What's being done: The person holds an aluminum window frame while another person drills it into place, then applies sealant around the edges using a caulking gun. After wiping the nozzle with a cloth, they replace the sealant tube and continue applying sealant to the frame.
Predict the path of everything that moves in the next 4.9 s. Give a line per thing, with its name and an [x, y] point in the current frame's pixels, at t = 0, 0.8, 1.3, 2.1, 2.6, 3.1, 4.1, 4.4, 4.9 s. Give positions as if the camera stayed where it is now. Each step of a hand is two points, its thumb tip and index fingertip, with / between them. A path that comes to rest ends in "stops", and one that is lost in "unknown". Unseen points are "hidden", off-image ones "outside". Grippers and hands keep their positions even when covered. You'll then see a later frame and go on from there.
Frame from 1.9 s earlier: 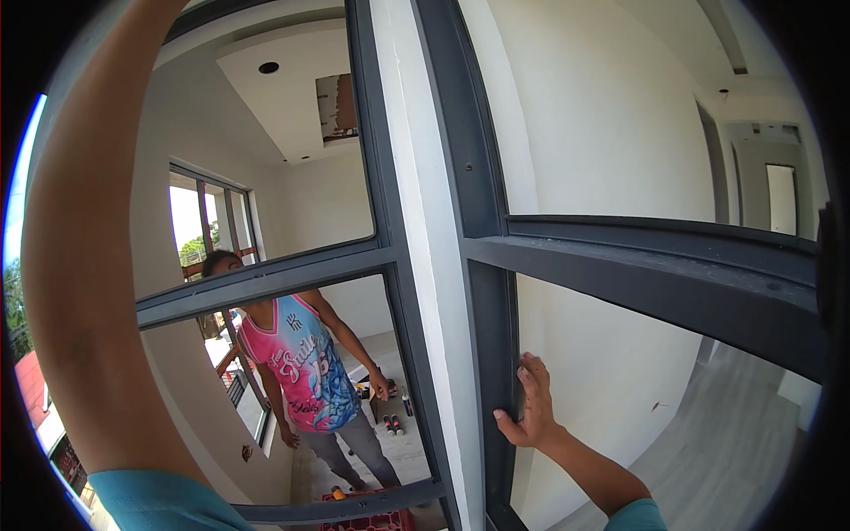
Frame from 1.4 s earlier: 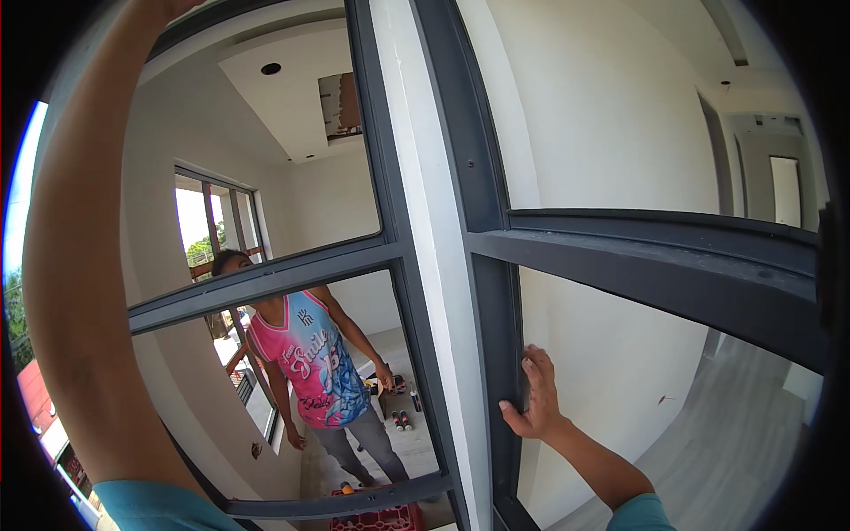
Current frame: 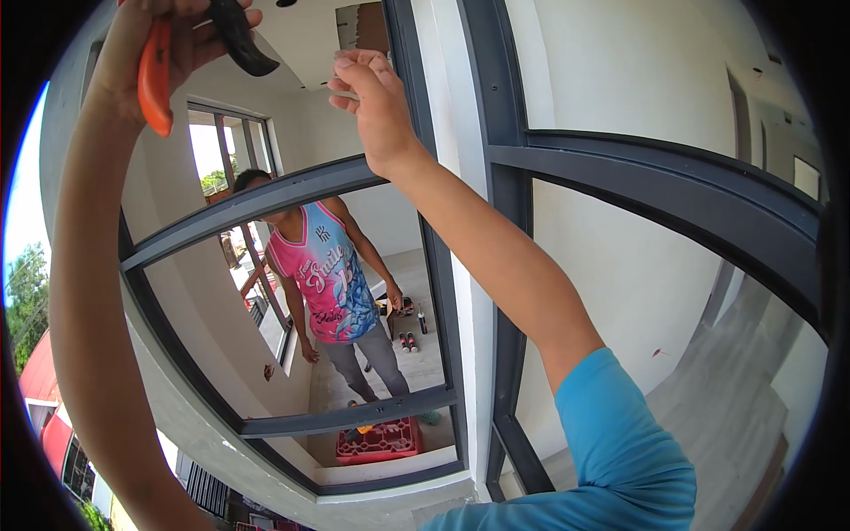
red caulking gun with sealant tube: [179, 27] [217, 62] [272, 160] [369, 334] [398, 388] [411, 421] [422, 459] [425, 471] [431, 490]
left hand: outside [212, 172]/[246, 134] [275, 304]/[277, 248] [387, 449]/[365, 412] [404, 485]/[391, 460] [402, 513]/[400, 492] outside outside outside
right hand: [341, 64]/[340, 63] [380, 29]/[342, 39] [401, 103]/[365, 110] [445, 251]/[415, 246] [454, 326]/[421, 296] [449, 382]/[418, 351] [456, 434]/[428, 405] [459, 443]/[431, 416] [457, 455]/[434, 429]

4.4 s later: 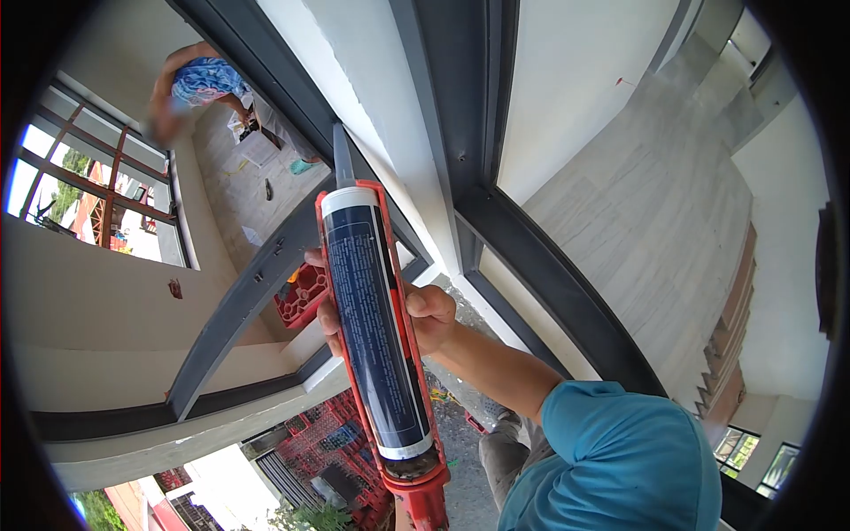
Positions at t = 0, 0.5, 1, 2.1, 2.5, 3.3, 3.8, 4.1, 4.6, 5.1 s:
red caulking gun with sealant tube: [380, 339] [406, 345] [424, 345] [424, 345] [412, 352] [371, 451] outside [349, 516] outside outside
left hand: [423, 457]/[426, 446] [430, 449]/[436, 442] [435, 448]/[445, 440] [460, 460]/[438, 429] [465, 499]/[432, 426] [418, 515]/[399, 481] outside outside outside outside
right hand: [417, 303]/[314, 258] [422, 309]/[346, 269] [433, 306]/[356, 279] [427, 308]/[360, 283] [431, 307]/[363, 280] [407, 361]/[397, 363] [340, 526]/[333, 511] [324, 513]/[306, 483] [312, 530]/[296, 513] outside

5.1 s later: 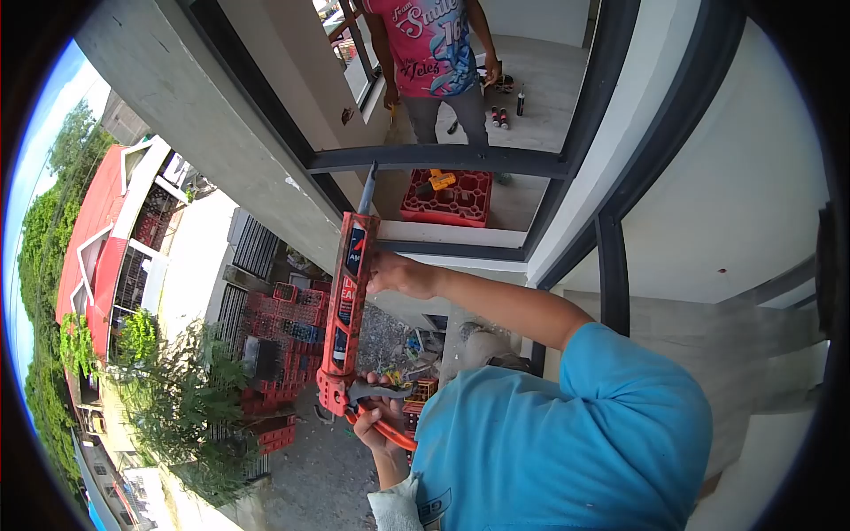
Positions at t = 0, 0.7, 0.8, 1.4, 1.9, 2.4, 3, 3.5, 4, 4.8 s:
red caulking gun with sealant tube: [345, 319] [331, 234] [334, 230] [354, 228] [338, 224] [337, 224] [327, 219] [323, 221] [327, 216] [360, 181]
stained orange, maroon and white cloth: hidden hidden hidden hidden hidden hidden hidden hidden [421, 63] [437, 94]
left hand: [378, 415]/[362, 375] [386, 308]/[354, 283] [390, 305]/[357, 282] [395, 293]/[365, 276] [385, 298]/[361, 273] [382, 299]/[355, 274] [379, 292]/[349, 268] [376, 291]/[350, 268] [382, 287]/[352, 264] [379, 257]/[361, 228]
right hand: [368, 289]/[347, 266] [403, 82]/[408, 75] [406, 76]/[410, 74] [405, 49]/[416, 35] [412, 60]/[410, 57] [423, 67]/[428, 56] [426, 99]/[433, 100] [438, 123]/[442, 121] [459, 90]/[453, 90] [444, 79]/[426, 77]

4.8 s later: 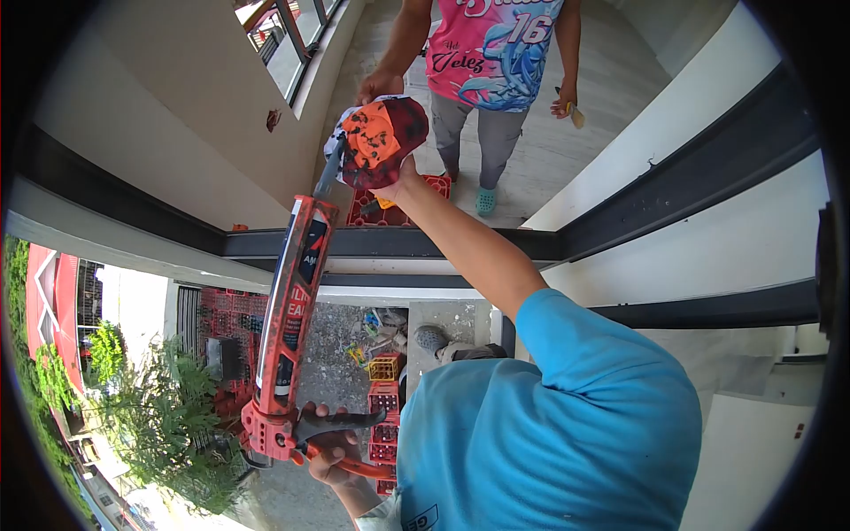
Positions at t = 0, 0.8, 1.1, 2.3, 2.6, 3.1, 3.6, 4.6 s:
red caulking gun with sealant tube: [286, 332] [314, 388] [329, 418] [350, 419] [331, 441] [345, 407] [338, 388] outside
stained orange, maroon and white cloth: [379, 139] [369, 172] [358, 192] [348, 253] [381, 301] [455, 297] [473, 281] [473, 281]
left hand: [339, 453]/[306, 402] [359, 492]/[331, 451] [361, 513]/[331, 487] [374, 515]/[369, 478] [364, 517]/[347, 487] [366, 471]/[350, 450] [364, 453]/[346, 425] outside
right hand: [388, 118]/[360, 119] [336, 153]/[325, 165] [326, 174]/[311, 193] [314, 200]/[307, 214] [359, 278]/[354, 307] [455, 267]/[448, 269] [481, 307]/[478, 312] [247, 509]/[126, 430]

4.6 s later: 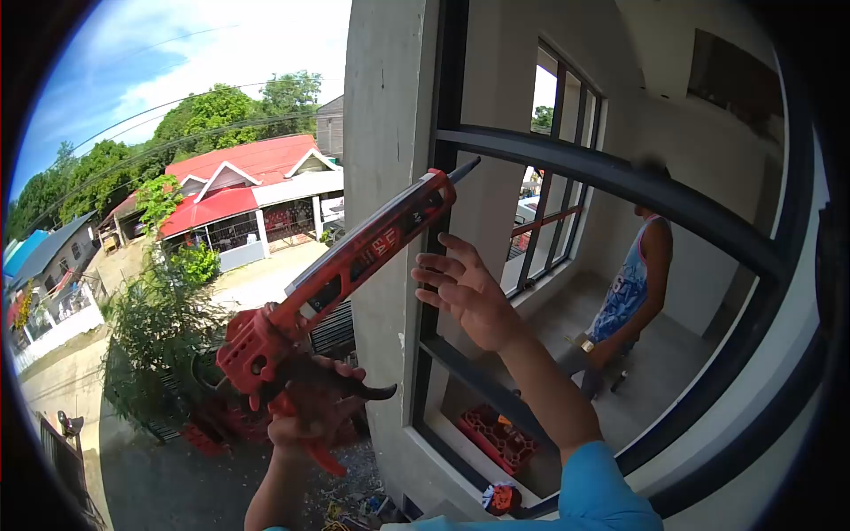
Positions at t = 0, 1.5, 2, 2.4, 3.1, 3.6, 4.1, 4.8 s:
red caulking gun with sealant tube: [325, 285] outside outside outside outside outside outside outside
left hand: [313, 428]/[326, 357] outside outside outside outside outside outside outside
right hand: [446, 286]/[439, 242] [655, 196]/[666, 171] [656, 195]/[667, 171] [655, 196]/[665, 168] [658, 195]/[668, 170] [662, 198]/[670, 171] [640, 195]/[650, 169] [441, 146]/[444, 131]

